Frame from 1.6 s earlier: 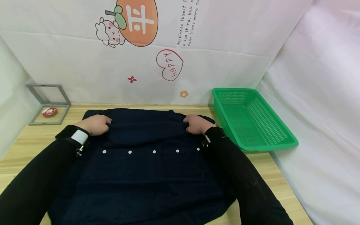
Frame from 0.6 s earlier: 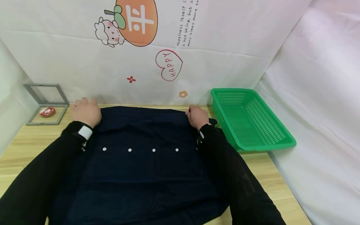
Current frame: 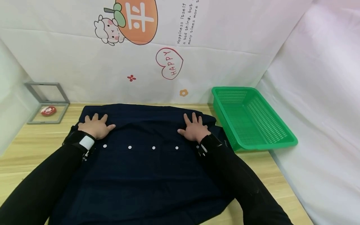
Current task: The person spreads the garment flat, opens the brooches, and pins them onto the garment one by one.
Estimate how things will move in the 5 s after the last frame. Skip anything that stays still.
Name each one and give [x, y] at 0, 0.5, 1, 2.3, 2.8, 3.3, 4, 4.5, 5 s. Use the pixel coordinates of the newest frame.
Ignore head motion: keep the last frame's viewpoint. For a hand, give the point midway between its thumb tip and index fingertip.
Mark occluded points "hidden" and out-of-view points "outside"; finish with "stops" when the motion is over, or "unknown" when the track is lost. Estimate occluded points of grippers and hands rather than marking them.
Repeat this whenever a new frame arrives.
left hand: [113, 120] [94, 119] [87, 111] [88, 110] unknown
right hand: [185, 123] [185, 146] [184, 147] [185, 146] [185, 146] [196, 194] [207, 188] [219, 192] [219, 159]

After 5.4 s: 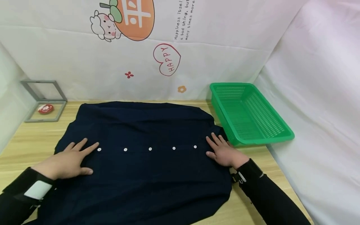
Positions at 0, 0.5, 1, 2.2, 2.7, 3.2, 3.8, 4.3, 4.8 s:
left hand: [100, 158] [105, 129] [111, 117] [115, 109] [130, 123] [129, 123] [122, 123] [103, 144] [89, 161]
right hand: [210, 145] [198, 131] [188, 120] [187, 121] [148, 127] [186, 119] [191, 120] [198, 146] [210, 154]

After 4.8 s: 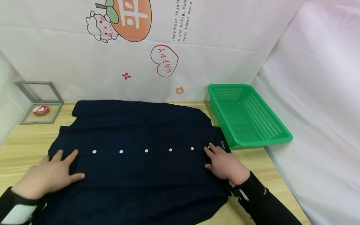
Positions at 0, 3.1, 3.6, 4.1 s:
right hand: [208, 156] [219, 169] [207, 152] [191, 125]

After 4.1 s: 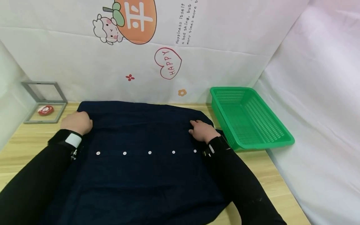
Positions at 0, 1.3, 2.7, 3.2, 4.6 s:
left hand: [92, 125] [117, 124] stops
right hand: [193, 127] [192, 128] [191, 120] [199, 142] [214, 150]

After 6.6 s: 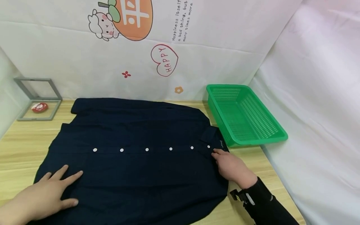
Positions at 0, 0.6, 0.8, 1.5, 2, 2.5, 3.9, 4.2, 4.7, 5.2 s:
left hand: [84, 189] [93, 160] [93, 160] [91, 155] [79, 118] [87, 110] [122, 119] [142, 125] [130, 124] [127, 124]
right hand: [218, 157] [210, 147] [210, 147] [208, 148] [208, 148] [208, 147] [200, 143] [165, 127] [182, 120] [188, 119]

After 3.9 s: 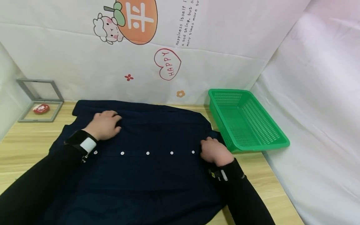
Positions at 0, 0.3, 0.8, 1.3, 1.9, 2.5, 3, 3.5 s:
left hand: [123, 121] [144, 128] [131, 127] [128, 127] [115, 136] [94, 163] [84, 174] [79, 180]
right hand: [202, 147] [167, 131] [183, 124] [190, 123] [202, 136] [210, 147] [215, 152] [219, 152]

